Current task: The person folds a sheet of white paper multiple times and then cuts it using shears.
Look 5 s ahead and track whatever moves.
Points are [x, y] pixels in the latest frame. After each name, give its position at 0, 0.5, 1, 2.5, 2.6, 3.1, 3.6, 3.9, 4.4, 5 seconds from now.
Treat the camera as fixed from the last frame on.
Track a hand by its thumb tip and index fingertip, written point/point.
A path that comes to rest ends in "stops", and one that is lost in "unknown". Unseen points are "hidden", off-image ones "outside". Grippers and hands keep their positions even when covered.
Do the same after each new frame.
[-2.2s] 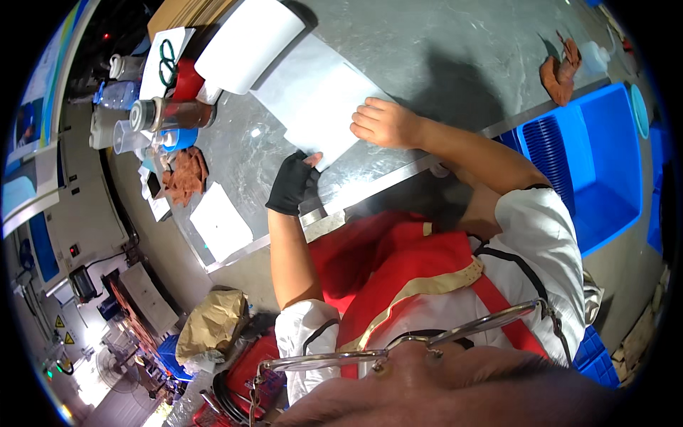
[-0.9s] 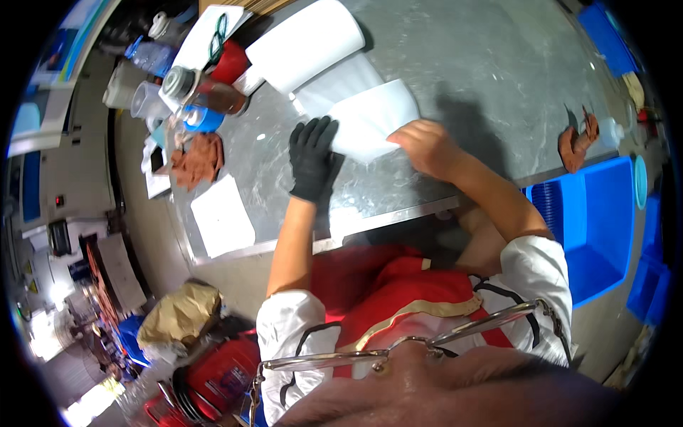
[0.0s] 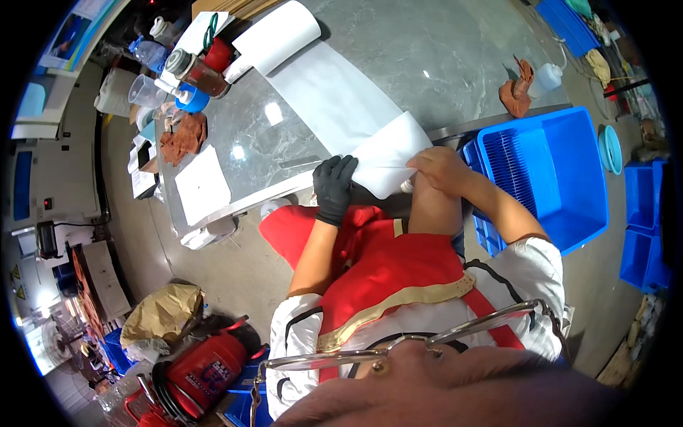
white paper sheet: [384, 153] [353, 149] [349, 124] [341, 121] [340, 119] [343, 117] [340, 118] [342, 107] [355, 107] [382, 142]
left hand: [346, 176]/[355, 158] [338, 176]/[338, 161] [331, 154]/[328, 167] [322, 163]/[313, 155] [327, 166]/[316, 157] [303, 139]/[309, 118] [303, 139]/[311, 122] [312, 141]/[316, 114] [323, 134]/[325, 119] [342, 169]/[349, 155]
right hand: [423, 170]/[413, 165] [364, 129]/[360, 129] [378, 108]/[380, 101] [388, 120]/[390, 107] [386, 119]/[387, 107] [372, 146]/[366, 140] [370, 144]/[367, 141] [376, 127]/[365, 123] [395, 130]/[385, 129] [420, 167]/[409, 166]

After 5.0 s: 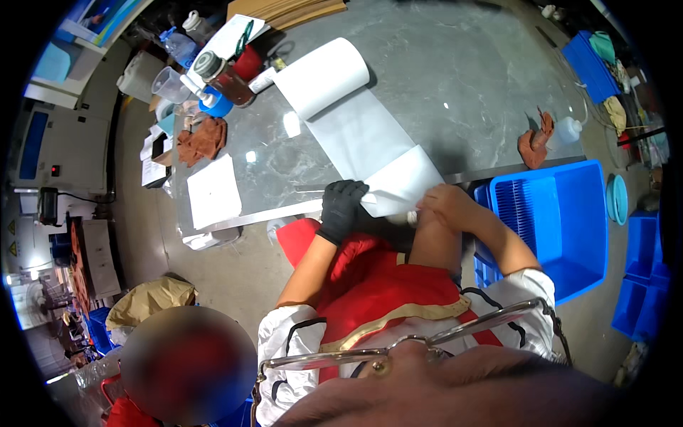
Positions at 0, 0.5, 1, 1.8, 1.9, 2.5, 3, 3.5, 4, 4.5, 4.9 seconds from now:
white paper sheet: [399, 179] [370, 151] [359, 141] [360, 142] [360, 143] [362, 142] [354, 129] [338, 100] [334, 101] [336, 103] [366, 132]
left hand: [356, 199]/[366, 187] [352, 184]/[343, 174] [345, 177]/[338, 163] [337, 176]/[316, 161] [326, 168]/[319, 153] [318, 144]/[317, 138] [320, 147]/[326, 136] [316, 128]/[311, 117] [315, 130]/[308, 120] [319, 136]/[310, 127] [350, 163]/[342, 151]
right hand: [432, 210]/[423, 208] [374, 124]/[365, 125] [407, 131]/[405, 126] [403, 144]/[407, 134] [403, 144]/[407, 134] [391, 164]/[387, 160] [390, 141]/[382, 137] [354, 58]/[356, 55] [372, 97]/[379, 102] [377, 104]/[388, 110] [408, 129]/[419, 135]

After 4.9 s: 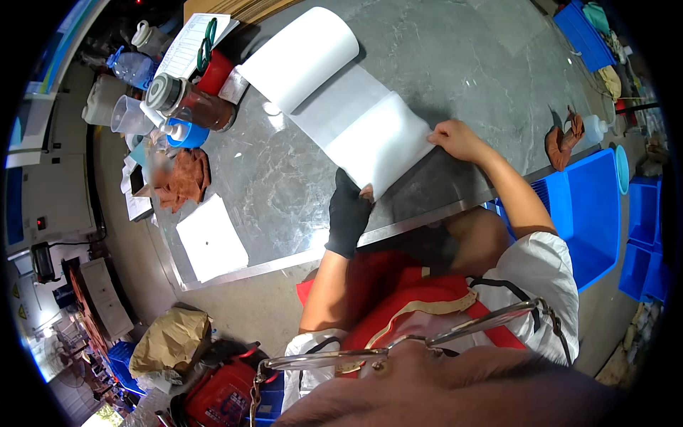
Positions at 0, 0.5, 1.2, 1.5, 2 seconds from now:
white paper sheet: [379, 144] [372, 143] [366, 139] [386, 138] [429, 192]
white paper roll: [300, 59] [300, 59] [300, 59] [320, 57] [414, 60]
left hand: [365, 187]/[354, 171] [324, 159]/[309, 142] [276, 101]/[257, 102] [288, 79]/[285, 73] [350, 30]/[370, 42]
right hand: [428, 136]/[440, 141] [423, 134]/[433, 138] [398, 161]/[398, 159] [414, 157]/[414, 157] [454, 226]/[453, 224]

